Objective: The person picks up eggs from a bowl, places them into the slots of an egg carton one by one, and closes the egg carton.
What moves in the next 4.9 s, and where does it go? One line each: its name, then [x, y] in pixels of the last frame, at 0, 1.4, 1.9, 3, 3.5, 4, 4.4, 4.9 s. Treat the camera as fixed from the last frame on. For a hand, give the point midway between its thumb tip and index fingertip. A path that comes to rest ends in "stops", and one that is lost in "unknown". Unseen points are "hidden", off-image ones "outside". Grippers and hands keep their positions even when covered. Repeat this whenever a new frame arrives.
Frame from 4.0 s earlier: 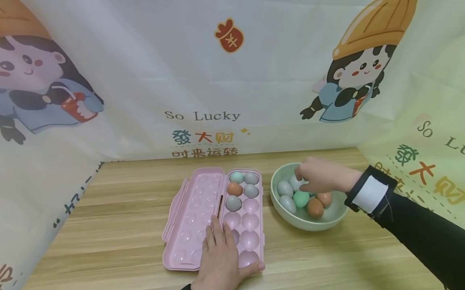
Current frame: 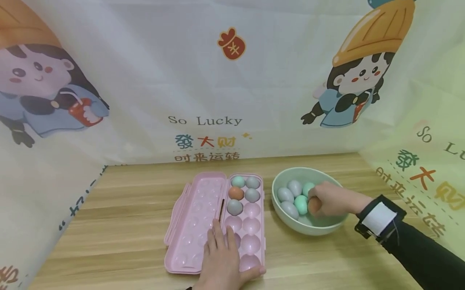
brown egg: [315, 205] [304, 193] [295, 192] [256, 202] [250, 208] stops
right hand: [303, 205] [291, 191] [282, 190] [246, 199] [242, 206] stops

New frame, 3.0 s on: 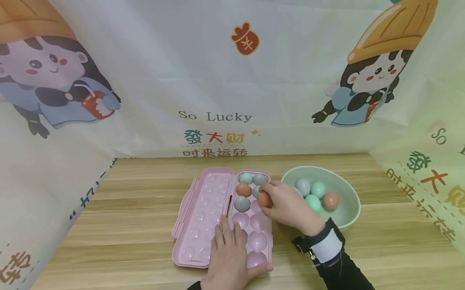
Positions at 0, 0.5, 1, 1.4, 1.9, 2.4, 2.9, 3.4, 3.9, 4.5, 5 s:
brown egg: [264, 200] [258, 205] stops
right hand: [254, 196] [249, 203] [250, 202] [250, 200] [251, 201] [252, 200] [251, 200] [256, 192] [279, 188] [315, 191] [318, 196]

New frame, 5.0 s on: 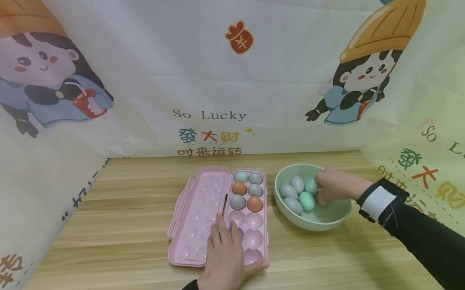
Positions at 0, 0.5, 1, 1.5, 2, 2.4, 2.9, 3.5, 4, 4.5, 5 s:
brown egg: [323, 198] hidden hidden hidden hidden hidden hidden hidden hidden [318, 192] [316, 184]
right hand: [312, 193] [308, 195] [306, 199] [303, 197] [303, 197] [304, 197] [304, 196] [305, 198] [305, 198] [305, 191] [304, 183]

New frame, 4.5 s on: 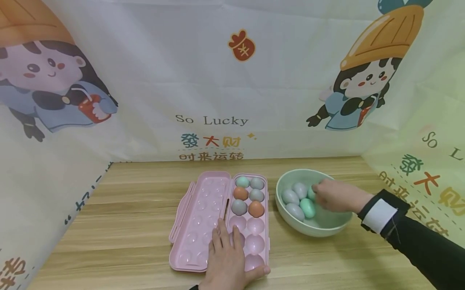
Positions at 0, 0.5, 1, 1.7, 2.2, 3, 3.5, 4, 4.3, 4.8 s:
brown egg: [320, 197] [318, 189] [311, 187] [304, 193] [290, 191] [258, 212] [247, 217] [241, 219] [238, 222] [237, 222]
right hand: [307, 196] [305, 188] [298, 186] [290, 190] [276, 188] [248, 210] [238, 214] [233, 214] [232, 216] [231, 219]

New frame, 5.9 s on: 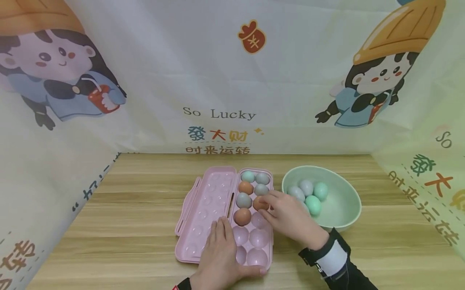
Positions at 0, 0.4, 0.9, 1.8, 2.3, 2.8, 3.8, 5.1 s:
mint green egg: hidden hidden [321, 189] [321, 189] [319, 190] [320, 193] [322, 199] [326, 164]
right hand: [253, 204] [285, 191] [305, 199] [314, 189] [311, 194] [310, 198] [311, 198] [309, 164]

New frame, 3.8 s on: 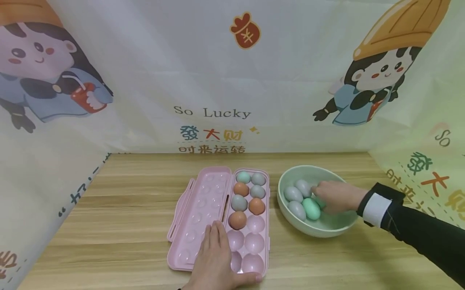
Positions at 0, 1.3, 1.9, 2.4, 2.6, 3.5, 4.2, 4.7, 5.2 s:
mint green egg: [320, 201] [324, 165] [311, 170] [302, 175] [297, 179] [279, 197] [275, 199] [265, 210] [259, 216]
right hand: [308, 199] [306, 165] [294, 168] [286, 172] [281, 175] [265, 193] [261, 196] [252, 204] [247, 211]

